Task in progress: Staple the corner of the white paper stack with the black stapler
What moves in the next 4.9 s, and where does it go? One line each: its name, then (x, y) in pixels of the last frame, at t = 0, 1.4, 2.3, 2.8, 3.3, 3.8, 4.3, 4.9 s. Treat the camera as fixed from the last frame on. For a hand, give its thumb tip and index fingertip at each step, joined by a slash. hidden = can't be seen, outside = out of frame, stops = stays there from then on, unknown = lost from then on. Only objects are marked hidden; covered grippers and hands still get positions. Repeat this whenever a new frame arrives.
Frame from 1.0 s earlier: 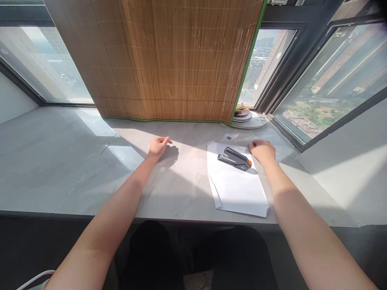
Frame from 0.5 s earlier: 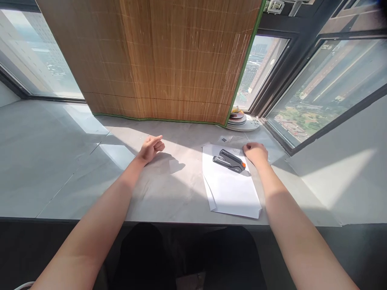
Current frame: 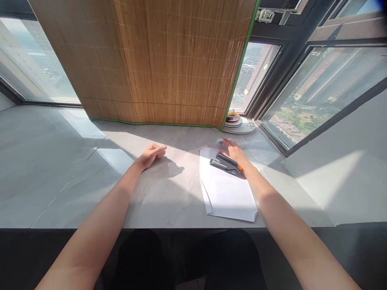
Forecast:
black stapler with orange button: (227, 165) (164, 166) (135, 164) (135, 164) (135, 164) (144, 165) (182, 163) (182, 163)
white paper stack: (227, 185) (159, 189) (132, 186) (132, 186) (131, 186) (139, 188) (180, 185) (181, 185)
left hand: (166, 146)/(151, 153) (92, 178)/(86, 169) (92, 177)/(84, 168) (89, 176)/(83, 170) (120, 187)/(122, 170) (129, 190)/(131, 172) (170, 186)/(167, 168) (151, 175)/(146, 165)
right hand: (221, 151)/(220, 143) (161, 153)/(156, 148) unknown

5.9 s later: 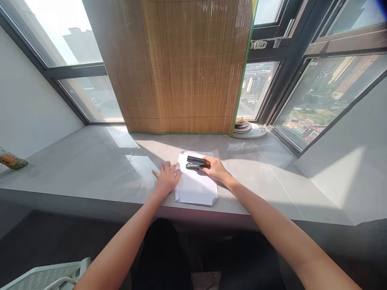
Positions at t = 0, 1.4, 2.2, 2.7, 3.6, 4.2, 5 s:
black stapler with orange button: (198, 164) (199, 163) (199, 163) (198, 163) (196, 156) (189, 162) (197, 163)
left hand: (178, 171)/(177, 163) (178, 172)/(177, 164) (178, 172)/(176, 164) (178, 172)/(177, 164) (167, 159)/(171, 155) (171, 163)/(175, 161) (192, 168)/(194, 174)
right hand: (201, 168)/(199, 163) (207, 160)/(203, 163) (206, 159)/(204, 162) (206, 156)/(203, 159) (204, 161)/(200, 157) (200, 164)/(190, 165) (198, 167)/(198, 162)

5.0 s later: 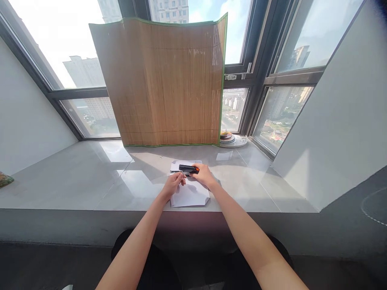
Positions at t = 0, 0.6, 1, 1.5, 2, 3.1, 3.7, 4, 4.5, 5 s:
left hand: (184, 173)/(186, 179) (183, 172)/(183, 182) (184, 172)/(184, 183) (183, 172)/(184, 181) (184, 173)/(184, 182) (163, 163)/(168, 160) (173, 154)/(175, 155) (181, 156)/(181, 154) (186, 167)/(186, 166) (186, 167)/(185, 166)
right hand: (190, 173)/(190, 169) (184, 177)/(184, 177) (184, 176)/(184, 177) (205, 152)/(205, 154) (222, 157)/(221, 156) (209, 157)/(217, 160) (189, 175)/(185, 168) (193, 169)/(190, 164) stops

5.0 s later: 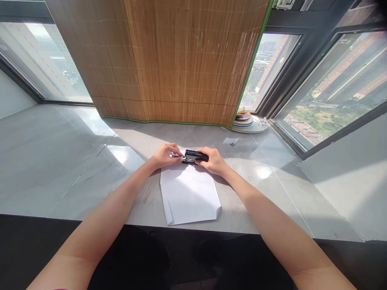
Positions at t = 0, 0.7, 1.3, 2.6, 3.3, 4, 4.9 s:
black stapler with orange button: (195, 157) (198, 159) (218, 140) (209, 149) stops
left hand: (184, 160)/(183, 157) (184, 166)/(183, 159) (177, 147)/(175, 147) (179, 151)/(178, 152) stops
right hand: (197, 161)/(193, 155) (199, 165)/(195, 156) (213, 143)/(217, 138) (206, 150)/(202, 147) (204, 149)/(200, 148) stops

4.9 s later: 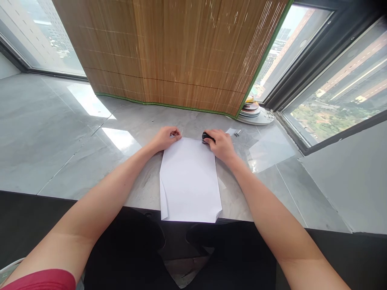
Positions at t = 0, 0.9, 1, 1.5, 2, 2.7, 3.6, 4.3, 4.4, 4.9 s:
black stapler with orange button: (209, 139) (221, 129) (206, 137) (186, 156) (188, 157) (188, 157) (235, 159) stops
white paper stack: (190, 179) (190, 180) (192, 179) (192, 180) (192, 179) hidden (239, 181) stops
left hand: (181, 137)/(180, 138) (180, 139)/(179, 140) (180, 139)/(179, 140) (180, 138)/(180, 140) (167, 130)/(166, 130) (162, 127)/(156, 122) stops
right hand: (207, 138)/(201, 136) (216, 130)/(219, 126) (203, 136)/(207, 133) (186, 153)/(187, 151) (216, 134)/(218, 140) unknown

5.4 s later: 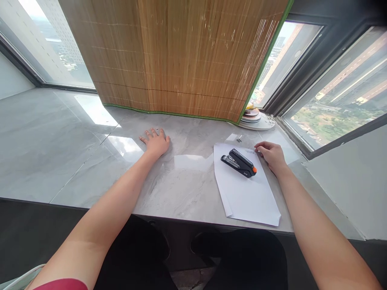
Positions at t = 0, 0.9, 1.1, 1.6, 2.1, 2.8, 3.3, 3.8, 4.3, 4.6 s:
black stapler with orange button: (239, 164) (239, 164) (239, 164) (215, 159) (127, 149) (121, 148) (121, 148) (121, 148) (123, 148) (148, 152)
white paper stack: (244, 184) (244, 184) (243, 184) (219, 181) (132, 169) (125, 167) (125, 167) (125, 167) (126, 166) (151, 172)
left hand: (167, 136)/(161, 130) (166, 135)/(160, 131) (167, 135)/(161, 131) (88, 147)/(81, 142) (90, 148)/(87, 142) (90, 148)/(87, 142) (89, 148)/(84, 142) (85, 151)/(86, 147) (127, 157)/(117, 142) (154, 162)/(145, 146)
right hand: (257, 148)/(254, 147) (236, 146)/(233, 142) (236, 146)/(232, 143) (215, 143)/(214, 138) (136, 135)/(137, 130) (202, 137)/(204, 143) (228, 148)/(230, 154) (232, 145)/(233, 153) (231, 146)/(232, 153) (229, 147)/(232, 154)

